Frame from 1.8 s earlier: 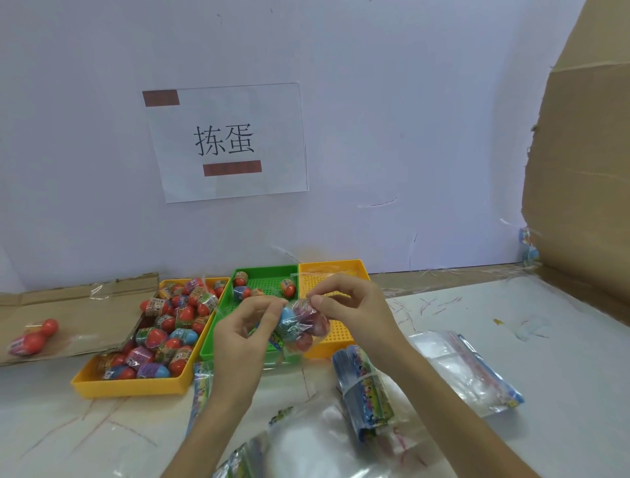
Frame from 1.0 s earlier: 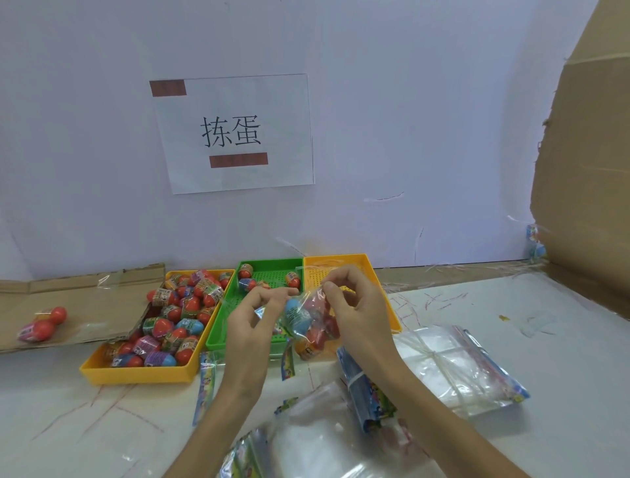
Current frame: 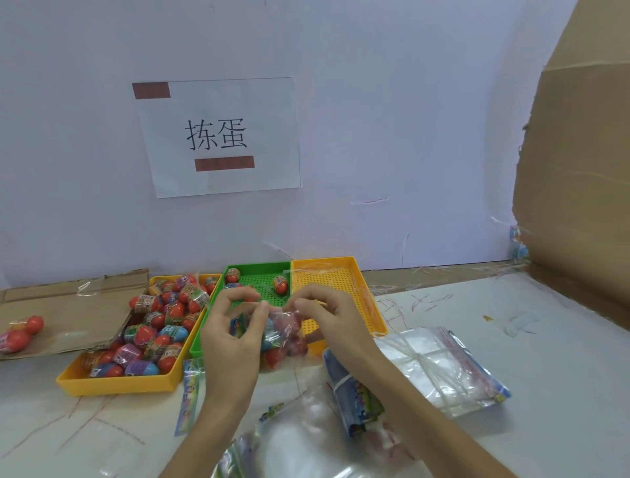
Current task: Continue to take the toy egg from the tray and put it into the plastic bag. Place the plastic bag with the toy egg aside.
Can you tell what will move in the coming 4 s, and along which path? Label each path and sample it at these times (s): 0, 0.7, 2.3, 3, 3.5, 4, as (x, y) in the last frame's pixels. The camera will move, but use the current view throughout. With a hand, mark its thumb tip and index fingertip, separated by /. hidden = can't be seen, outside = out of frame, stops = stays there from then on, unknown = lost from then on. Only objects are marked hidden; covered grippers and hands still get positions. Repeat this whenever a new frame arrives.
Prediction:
clear bag of toy eggs: (280, 335) (283, 349) hidden hidden hidden hidden
tied bundle of plastic bags: (421, 377) (421, 377) (407, 389) (411, 381) stops
left hand: (265, 302)/(260, 297) (268, 301)/(269, 294) (336, 412)/(321, 386) unknown
right hand: (292, 302)/(285, 311) (282, 322)/(297, 325) (326, 350)/(326, 348) unknown

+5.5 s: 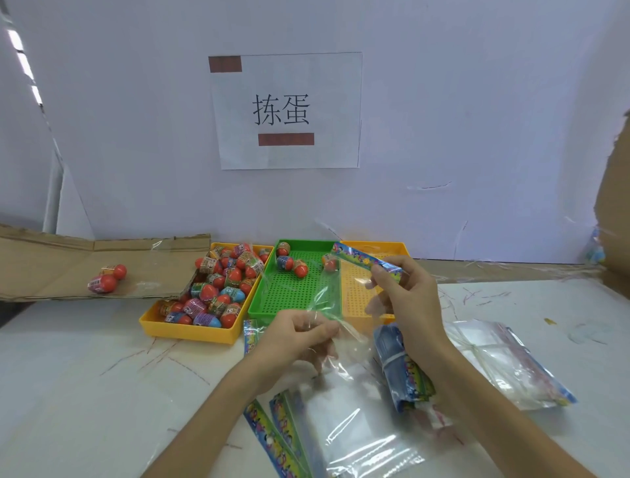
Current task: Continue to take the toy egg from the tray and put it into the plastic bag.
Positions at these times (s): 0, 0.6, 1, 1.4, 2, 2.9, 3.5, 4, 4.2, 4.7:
clear plastic bag with colorful header: (349, 301) (317, 283) (312, 299) (306, 303) (299, 303) (314, 282) (311, 274) (300, 281) (297, 285) (283, 284)
left hand: (340, 325)/(338, 341) (323, 303)/(329, 313) (327, 301)/(320, 326) (324, 299)/(316, 326) (320, 294)/(326, 306) (295, 280)/(332, 304) (329, 288)/(342, 272) (292, 279)/(317, 262) (288, 280)/(310, 264) (280, 280)/(299, 265)
right hand: (373, 266)/(376, 265) (346, 281)/(372, 247) (312, 327)/(322, 281) (324, 327)/(310, 285) (330, 356)/(308, 278) (343, 290)/(331, 285) (354, 282)/(357, 285) (340, 290)/(389, 299) (331, 297)/(361, 309) (336, 325)/(312, 306)

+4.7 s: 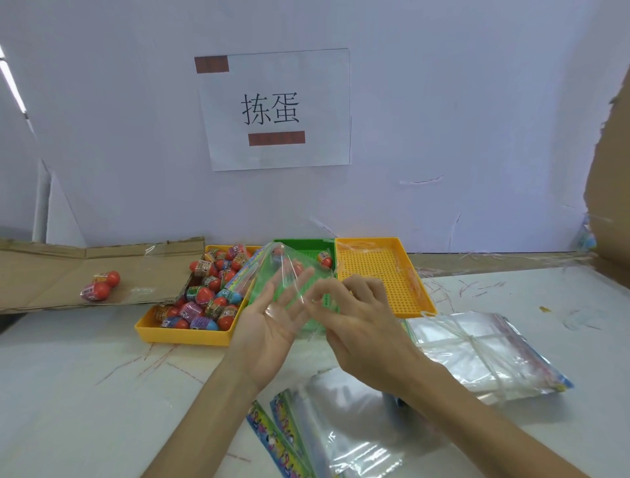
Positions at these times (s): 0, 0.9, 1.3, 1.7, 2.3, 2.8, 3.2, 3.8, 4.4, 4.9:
clear plastic bag with colorful header: (279, 284) (292, 284) (272, 291) (264, 298) (250, 298) (240, 294) (237, 290) (240, 295) (258, 299) (255, 298)
red toy egg with blue wrapper: (281, 263) (281, 263) (281, 263) (281, 263) (281, 263) (277, 255) (274, 248) (262, 294) (264, 304) (260, 288)
red toy egg with orange wrapper: (296, 267) (296, 267) (296, 267) (296, 267) (296, 267) (291, 255) (287, 245) (291, 294) (294, 294) (282, 303)
red toy egg with brown wrapper: (325, 259) (325, 259) (325, 259) (325, 259) hidden hidden hidden (319, 301) (329, 299) (332, 294)
left hand: (276, 279)/(294, 264) (304, 285)/(327, 279) (285, 279)/(306, 276) (270, 275)/(293, 275) (234, 270)/(255, 268) (222, 268)/(250, 267) (215, 270)/(247, 266) (229, 273)/(267, 273) (230, 279)/(272, 283) (245, 276)/(291, 281)
right hand: (334, 322)/(309, 305) (326, 339)/(296, 295) (314, 362)/(279, 309) (317, 354)/(278, 324) (284, 269)/(299, 240) (276, 259)/(285, 243) (288, 252)/(292, 247) (272, 308)/(273, 284) (287, 310)/(297, 285) (285, 317)/(284, 306)

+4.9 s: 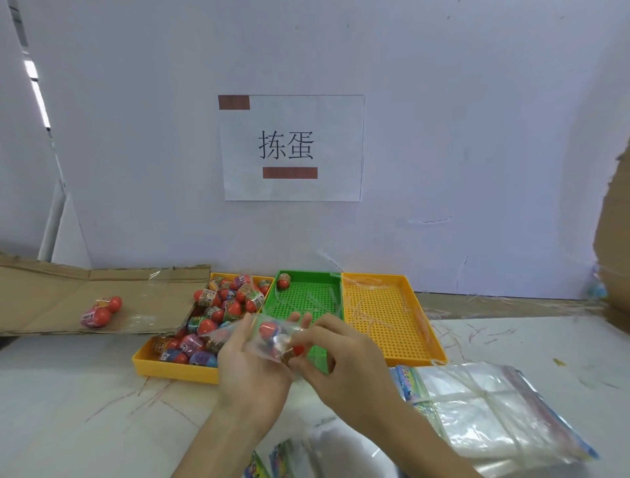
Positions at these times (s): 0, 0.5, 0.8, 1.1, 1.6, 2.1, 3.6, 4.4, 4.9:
clear plastic bag with colorful header: (261, 336) (267, 339) (270, 339) (266, 331) (271, 339) (270, 338) (246, 328) (244, 326) (251, 326)
red toy egg with blue wrapper: (269, 329) (262, 327) (258, 329) (253, 329) (263, 327) (262, 326) (235, 323) (232, 319) (240, 317)
red toy egg with orange wrapper: (291, 347) (294, 352) (288, 348) (271, 330) (283, 333) (280, 332) (252, 328) (246, 325) (255, 327)
red toy egg with brown wrapper: (343, 340) (346, 335) (348, 332) (320, 330) (285, 358) (265, 348) (229, 329) (225, 327) (233, 328)
red toy egg with green wrapper: hidden hidden hidden hidden hidden hidden hidden (309, 241) (337, 260)
left hand: (252, 312)/(298, 319) (256, 317)/(292, 317) (249, 323)/(288, 320) (249, 313)/(273, 307) (259, 311)/(311, 319) (260, 310)/(309, 321) (229, 304)/(259, 298) (224, 304)/(253, 299) (233, 303)/(259, 297)
right hand: (291, 360)/(291, 347) (320, 357)/(293, 334) (334, 339)/(321, 313) (304, 332)/(317, 317) (292, 354)/(291, 349) (300, 355)/(278, 351) (279, 295)/(276, 288) (300, 249)/(315, 229) (332, 259)/(337, 257)

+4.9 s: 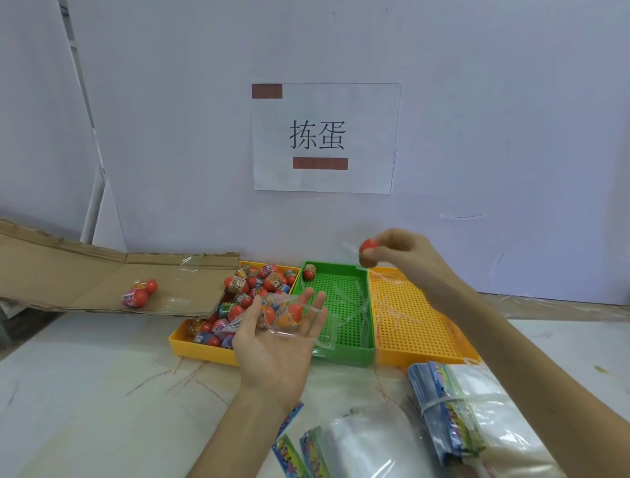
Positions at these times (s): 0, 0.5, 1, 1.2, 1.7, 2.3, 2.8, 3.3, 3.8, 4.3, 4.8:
clear plastic bag with colorful header: (282, 313) (283, 316) (288, 320) (289, 319) (286, 317) (302, 320) (309, 328) (306, 320) (311, 313) (318, 315) (345, 305)
red toy egg with blue wrapper: (277, 305) (278, 307) (284, 312) (285, 311) (281, 309) hidden hidden hidden hidden (303, 304) (330, 297)
red toy egg with orange wrapper: (290, 314) (293, 316) (296, 321) (296, 321) (294, 317) (311, 320) (321, 324) (319, 311) (311, 318) (302, 324) (336, 317)
red toy egg with brown wrapper: (267, 314) (269, 317) (272, 319) (273, 318) (270, 317) (285, 318) (296, 322) (306, 315) (315, 307) (325, 299) (355, 289)
red toy egg with green wrapper: (368, 252) (411, 237) (383, 291) (383, 291) (393, 279) (333, 339) (323, 347) (318, 334) (325, 321) (349, 322) (386, 310)
left hand: (267, 291)/(290, 286) (271, 293)/(294, 290) (275, 296)/(296, 293) (275, 295)/(297, 291) (272, 293)/(297, 290) (288, 297)/(318, 302) (303, 301)/(337, 301) (307, 301)/(331, 299) (313, 305)/(325, 300) (334, 315)/(342, 318) (367, 324)/(374, 302)
right hand: (364, 251)/(369, 250) (406, 231)/(388, 239) (446, 260)/(442, 259) (438, 276)/(433, 275) (382, 282)/(385, 278) (334, 348)/(334, 329) (327, 355)/(329, 349) (338, 354)/(315, 351) (361, 337)/(379, 306) (355, 330)/(364, 335) (387, 320)/(377, 316)

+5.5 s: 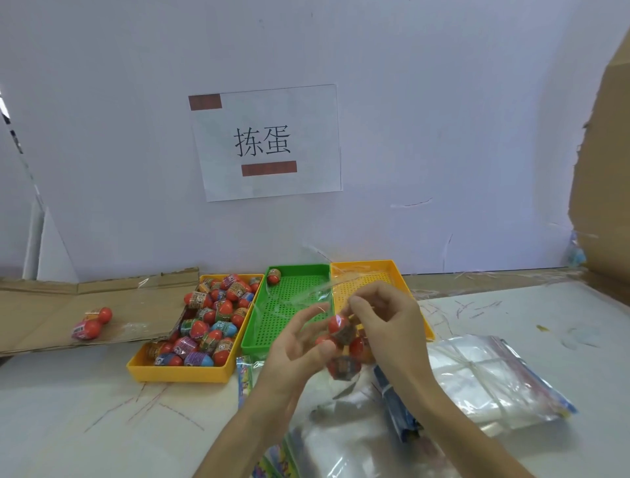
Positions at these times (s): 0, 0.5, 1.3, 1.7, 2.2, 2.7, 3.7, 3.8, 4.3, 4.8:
clear plastic bag with colorful header: (340, 337) (323, 343) (320, 343) (318, 350) (319, 353) (322, 358) (331, 378) (333, 380) (326, 376) (326, 382)
red toy egg with blue wrapper: (344, 368) (320, 371) (312, 367) (313, 383) (313, 384) (319, 385) hidden hidden hidden hidden
red toy egg with orange wrapper: (361, 349) (346, 362) (339, 358) (340, 369) (340, 373) (345, 375) hidden hidden hidden hidden
red toy egg with brown wrapper: (325, 345) (307, 340) (307, 341) (304, 354) (307, 356) (313, 357) hidden hidden hidden hidden
red toy egg with green wrapper: (341, 329) (338, 319) (331, 328) (323, 337) (326, 341) (334, 344) hidden hidden hidden hidden
left hand: (344, 344)/(331, 307) (323, 335)/(312, 309) (295, 319)/(311, 317) (284, 312)/(298, 315) (282, 313)/(303, 314) (292, 316)/(300, 314) (323, 336)/(330, 330) (324, 340)/(332, 332) (318, 336)/(326, 325) (324, 342)/(329, 344)
right hand: (352, 299)/(350, 306) (321, 326)/(329, 302) (332, 309)/(344, 315) (328, 310)/(336, 318) (336, 306)/(339, 310) (345, 306)/(360, 302) (325, 323)/(322, 327) (328, 322)/(326, 327) (316, 328)/(314, 326) (325, 332)/(323, 334)

